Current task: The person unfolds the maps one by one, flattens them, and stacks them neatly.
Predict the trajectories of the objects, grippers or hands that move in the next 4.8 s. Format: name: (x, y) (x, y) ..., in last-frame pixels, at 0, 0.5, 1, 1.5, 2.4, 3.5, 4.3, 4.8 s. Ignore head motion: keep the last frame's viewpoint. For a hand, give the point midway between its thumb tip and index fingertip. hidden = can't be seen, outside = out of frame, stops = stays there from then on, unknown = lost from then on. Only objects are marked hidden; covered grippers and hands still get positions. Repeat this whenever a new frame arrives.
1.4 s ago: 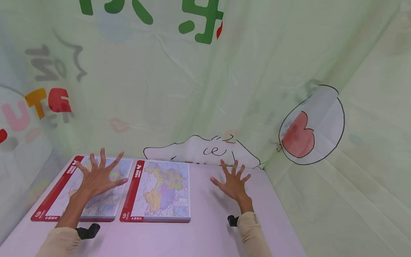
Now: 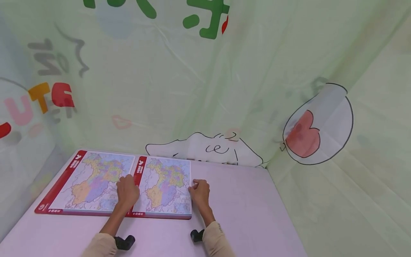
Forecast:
red-edged folding China map: (161, 186) (161, 185) (164, 182) (166, 181) (174, 179) (176, 182) stops
left hand: (146, 181) (143, 179) (143, 178) (138, 175) (123, 172) (116, 174) stops
right hand: (201, 183) (201, 183) (206, 179) (218, 177) (236, 181) (254, 188) (260, 188) (264, 188)

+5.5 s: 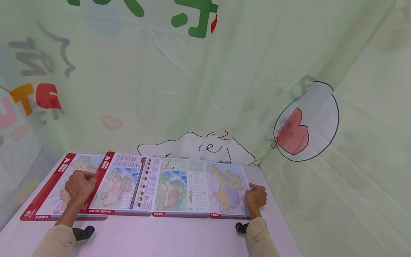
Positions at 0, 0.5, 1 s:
left hand: (103, 176) (102, 177) (85, 180)

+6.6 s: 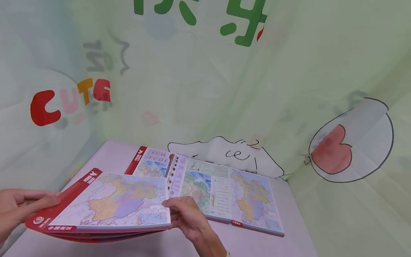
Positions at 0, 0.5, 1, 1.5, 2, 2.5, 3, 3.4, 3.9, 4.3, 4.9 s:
red-edged folding China map: (109, 202) (160, 176) (186, 179) (188, 183) (188, 183) (189, 183) (191, 182) (192, 180) (196, 179) (198, 181) (198, 185)
left hand: (73, 195) (134, 172) (167, 175) (171, 179) (172, 176) (172, 175) (170, 174) (165, 173) (154, 172) (145, 170) (140, 169)
right hand: (171, 202) (206, 184) (224, 191) (226, 190) (226, 187) (227, 187) (235, 186) (241, 187) (257, 191) (271, 196) (282, 198)

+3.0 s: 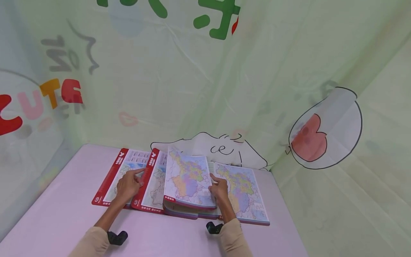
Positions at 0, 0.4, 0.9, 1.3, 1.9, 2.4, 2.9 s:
red-edged folding China map: (176, 181) (176, 179) (181, 178) (183, 180) (183, 183) stops
left hand: (153, 175) (149, 174) (137, 174) (126, 173) (121, 172) stops
right hand: (220, 181) (226, 182) (242, 184) (255, 188) (267, 188) (272, 191) (275, 194)

